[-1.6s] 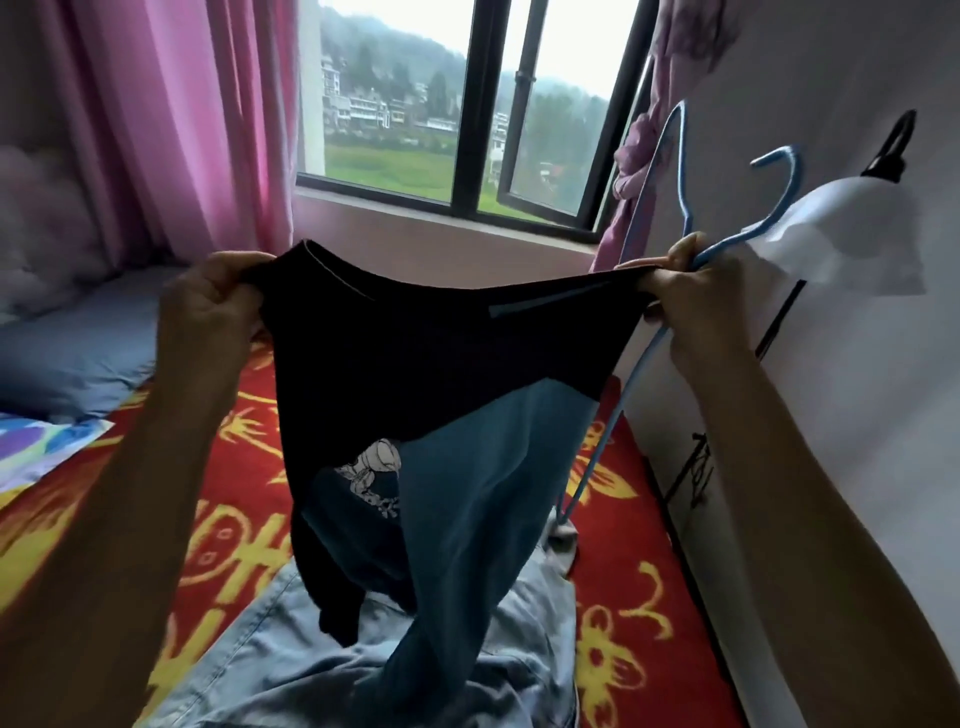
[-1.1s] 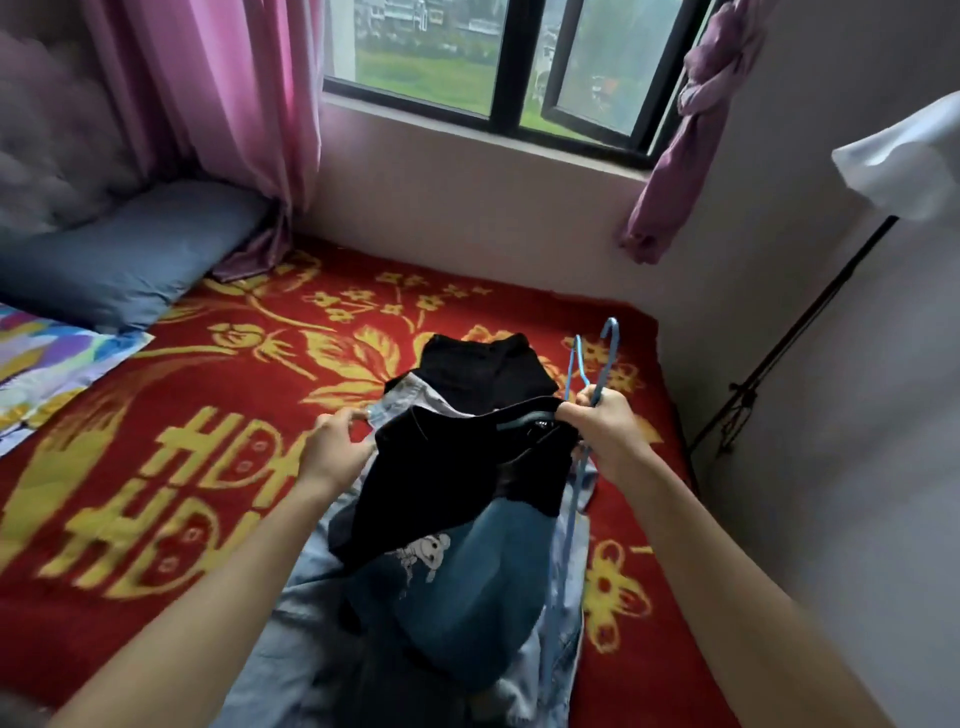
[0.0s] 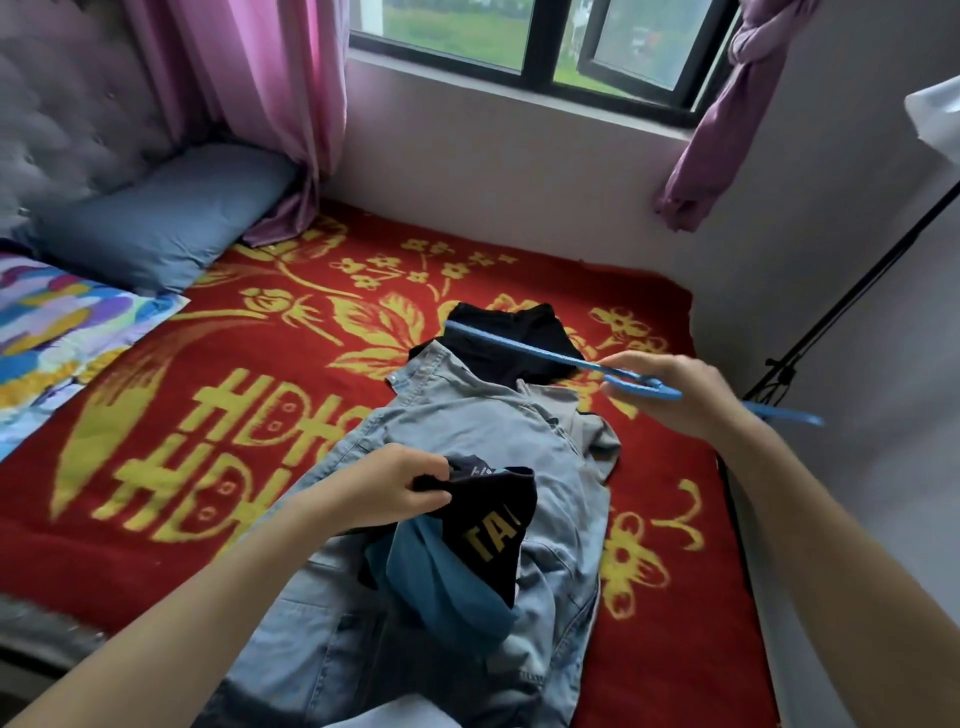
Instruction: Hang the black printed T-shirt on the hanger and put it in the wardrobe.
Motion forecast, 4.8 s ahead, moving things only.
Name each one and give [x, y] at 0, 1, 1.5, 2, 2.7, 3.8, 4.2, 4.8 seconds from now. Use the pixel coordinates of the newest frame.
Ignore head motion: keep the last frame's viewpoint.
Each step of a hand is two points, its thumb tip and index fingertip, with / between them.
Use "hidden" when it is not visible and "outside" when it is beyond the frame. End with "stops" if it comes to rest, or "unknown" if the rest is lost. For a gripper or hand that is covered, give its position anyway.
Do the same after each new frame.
black and teal printed T-shirt: [458, 548] [437, 555] [355, 443] [271, 502] [255, 553] [250, 555] [238, 539] [207, 562]
blue hanger: [630, 378] [599, 385] [546, 363] [531, 405] [420, 468] [464, 528] [457, 512] [423, 527]
left hand: [448, 493]/[447, 493] [422, 473]/[429, 474] [444, 283]/[448, 287] [317, 379]/[333, 373] [331, 461]/[345, 448] [245, 556]/[223, 546] [252, 520]/[237, 525] [342, 517]/[346, 493]
right hand: [606, 390]/[598, 363] [581, 336]/[619, 382] [569, 277]/[551, 330] [578, 325]/[561, 374] [428, 387]/[423, 436] [499, 461]/[488, 505] [491, 444]/[488, 489] [459, 456]/[441, 497]

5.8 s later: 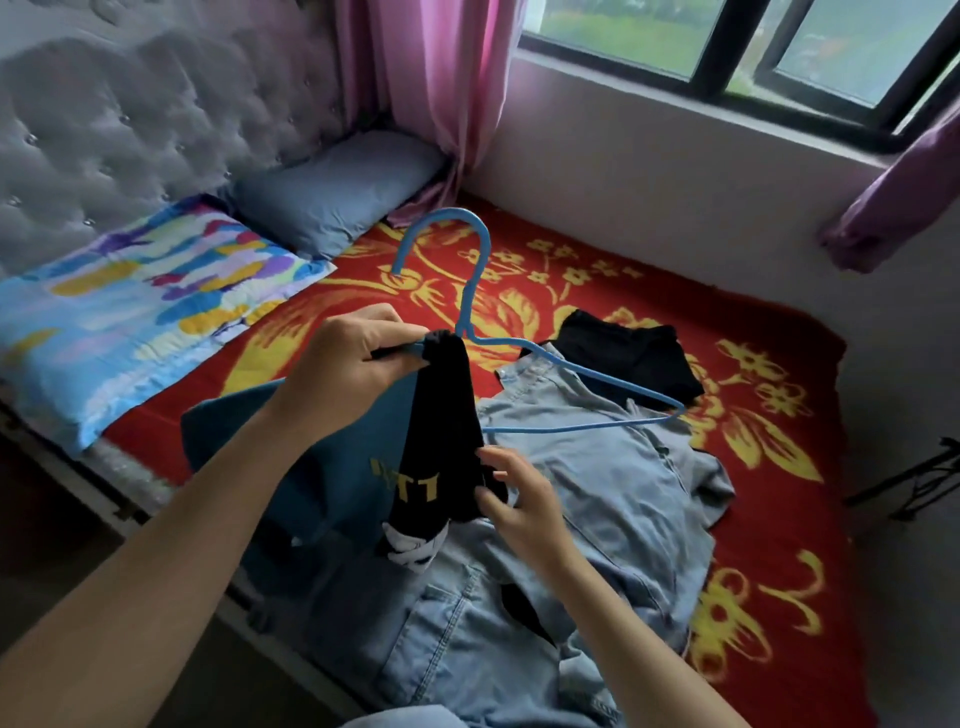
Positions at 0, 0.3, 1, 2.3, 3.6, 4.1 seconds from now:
black and teal printed T-shirt: [375, 465] [392, 470] [491, 459] [475, 392] [427, 425] [499, 483]
blue hanger: [473, 375] [463, 357] [511, 315] [462, 163] [478, 212] [499, 327]
left hand: [429, 355]/[443, 327] [419, 335]/[444, 311] [450, 280]/[454, 257] [405, 121]/[398, 106] [422, 170]/[418, 149] [448, 287]/[465, 274]
right hand: [476, 489]/[467, 455] [517, 518]/[513, 473] [733, 363]/[709, 348] [740, 389]/[735, 389] [502, 489]/[539, 467] [721, 426]/[759, 439]

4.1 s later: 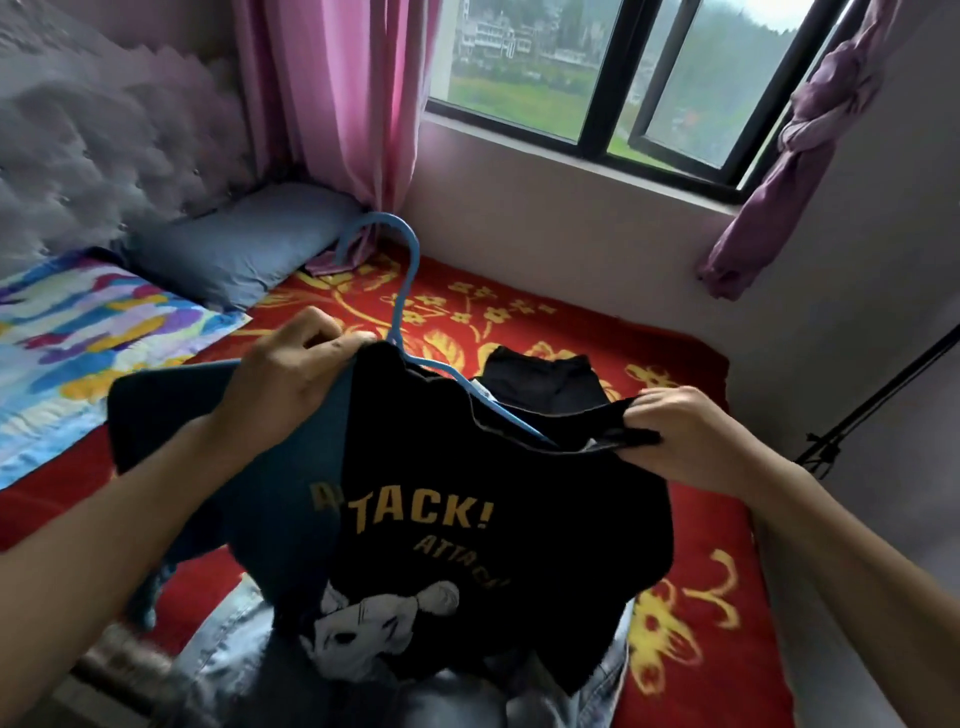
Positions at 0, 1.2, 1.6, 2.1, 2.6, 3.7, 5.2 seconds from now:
black and teal printed T-shirt: [413, 518] [434, 452] [409, 428] [222, 504] hidden hidden hidden
blue hanger: [405, 368] [567, 223] [490, 191] [148, 166] hidden hidden hidden
left hand: [352, 334]/[369, 321] [288, 265]/[309, 245] [265, 238]/[280, 209] outside unknown
right hand: [605, 440]/[637, 448] [607, 250]/[612, 255] [553, 204]/[562, 232] [286, 178]/[299, 201] outside unknown

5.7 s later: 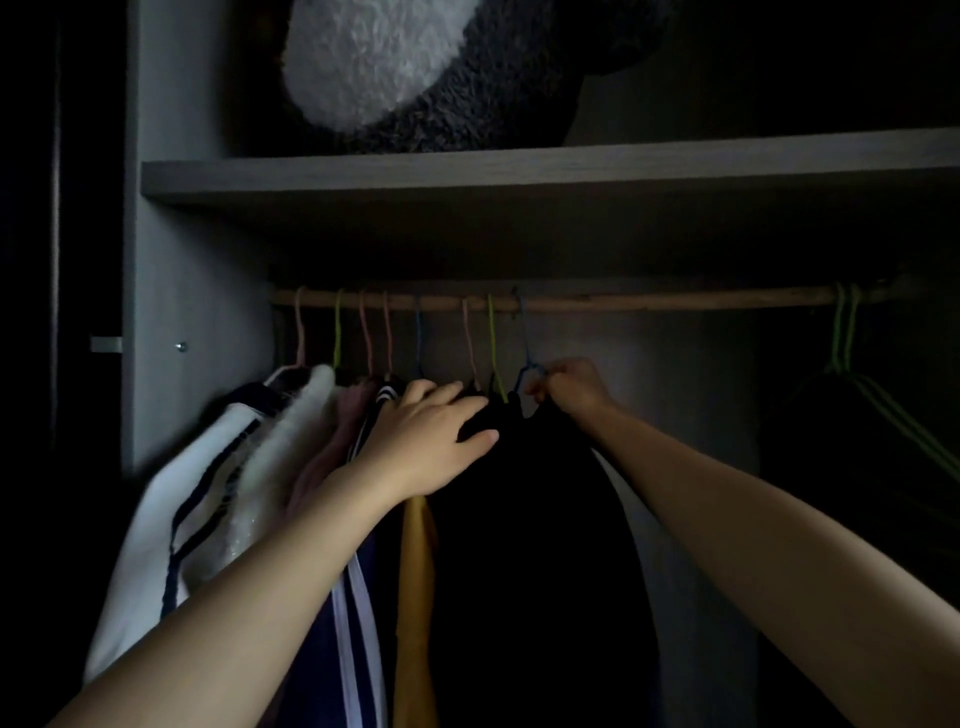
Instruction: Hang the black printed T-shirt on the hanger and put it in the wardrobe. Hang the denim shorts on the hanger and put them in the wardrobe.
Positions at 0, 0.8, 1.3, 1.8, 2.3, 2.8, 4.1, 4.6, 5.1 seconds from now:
black and teal printed T-shirt: [562, 563] [627, 690] [627, 690] [627, 690] [627, 690] hidden hidden hidden hidden
blue hanger: [528, 375] [541, 398] [541, 398] [541, 398] [541, 398] hidden hidden hidden hidden
green hanger: [847, 398] [847, 398] [873, 433] [831, 396] [743, 524] outside hidden hidden hidden
left hand: [494, 424]/[491, 389] [635, 423]/[622, 396] [754, 470]/[730, 439] [706, 489]/[694, 461] [704, 593]/[641, 494] outside unknown
right hand: [539, 389]/[529, 395] [749, 379]/[759, 362] [937, 446]/[922, 432] [941, 432]/[927, 398] outside/[909, 499] unknown

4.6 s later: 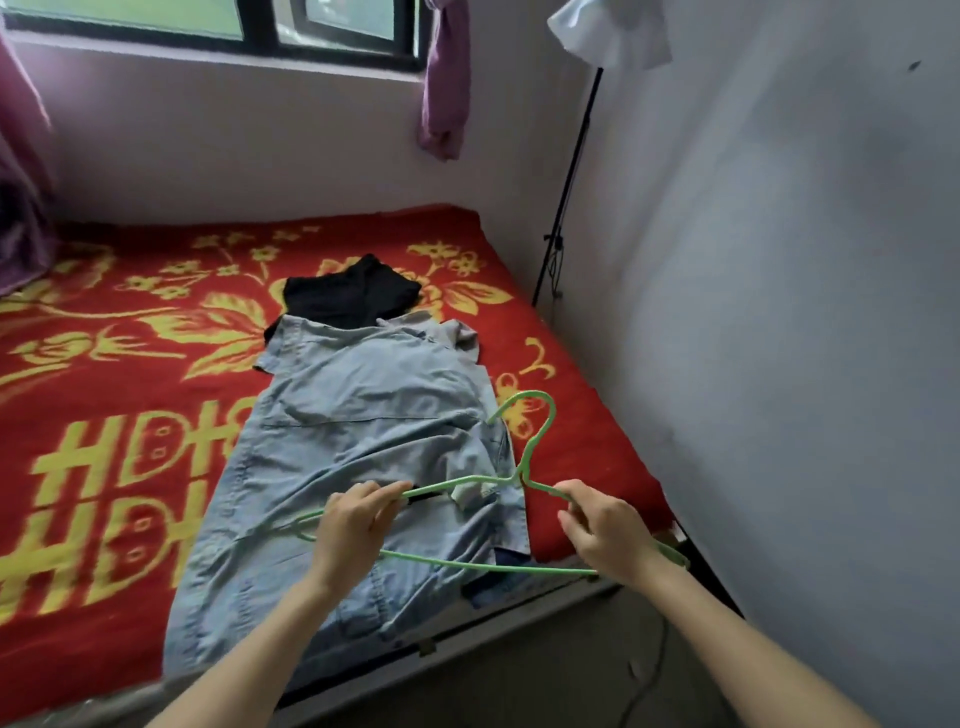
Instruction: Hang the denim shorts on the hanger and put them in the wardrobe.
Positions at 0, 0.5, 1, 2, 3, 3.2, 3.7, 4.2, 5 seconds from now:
green hanger: [510, 518] [537, 520] [616, 490] [552, 451] [488, 384] [469, 395] [486, 374] [400, 358] [368, 364]
light blue denim garment: [367, 473] [367, 473] [367, 473] [367, 473] [367, 441] [361, 425] [314, 423] [285, 414] [263, 461]
left hand: [403, 487]/[409, 475] [448, 518]/[445, 474] [395, 503]/[379, 485] [432, 472]/[418, 466] [468, 446]/[473, 447] [455, 422]/[447, 428] [309, 387]/[284, 398] [246, 349]/[255, 333] [169, 398]/[179, 331]
right hand: [558, 511]/[551, 493] [557, 493]/[551, 492] [609, 455]/[590, 448] [525, 464]/[523, 464] [472, 371]/[476, 373] [459, 357]/[466, 354] [459, 326]/[460, 333] [361, 383]/[383, 366] [349, 349]/[349, 332]

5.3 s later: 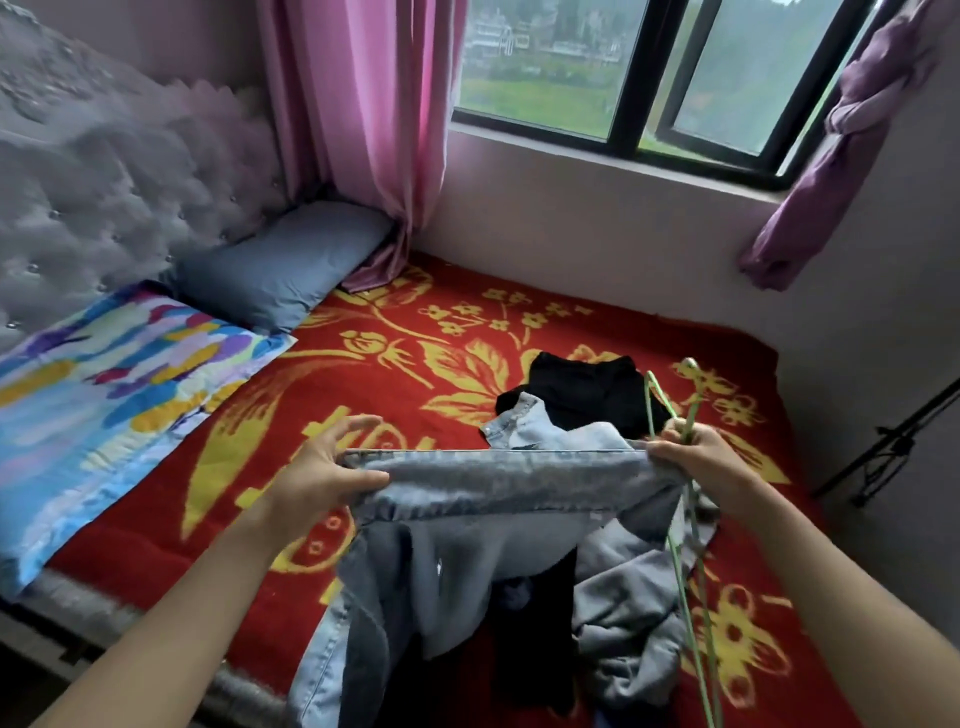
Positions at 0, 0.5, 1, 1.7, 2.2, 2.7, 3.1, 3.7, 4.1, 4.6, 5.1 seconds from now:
green hanger: [682, 510] [728, 451] [636, 510] [664, 527] [641, 551] [584, 545] [694, 482] [806, 435] [737, 496] [598, 528] [613, 514]
light blue denim garment: [473, 540] [493, 505] [483, 580] [500, 543] [484, 531] [452, 527] [474, 526] [498, 504] [489, 549] [486, 576] [481, 569]
left hand: [388, 483]/[393, 422] [363, 368]/[328, 309] [361, 476]/[378, 442] [415, 451]/[391, 465] [422, 440]/[412, 446] [423, 421]/[404, 429] [304, 443]/[278, 456] [374, 445]/[368, 426] [406, 474]/[387, 458] [401, 458]/[379, 460] [370, 451]/[351, 453]
right hand: [642, 450]/[676, 441] [659, 480]/[701, 432] [585, 515]/[612, 485] [645, 529]/[653, 521] [581, 554]/[606, 540] [533, 541]/[542, 524] [671, 465]/[700, 449] [763, 401]/[798, 405] [707, 475]/[718, 478] [589, 493]/[574, 468] [623, 464]/[617, 472]

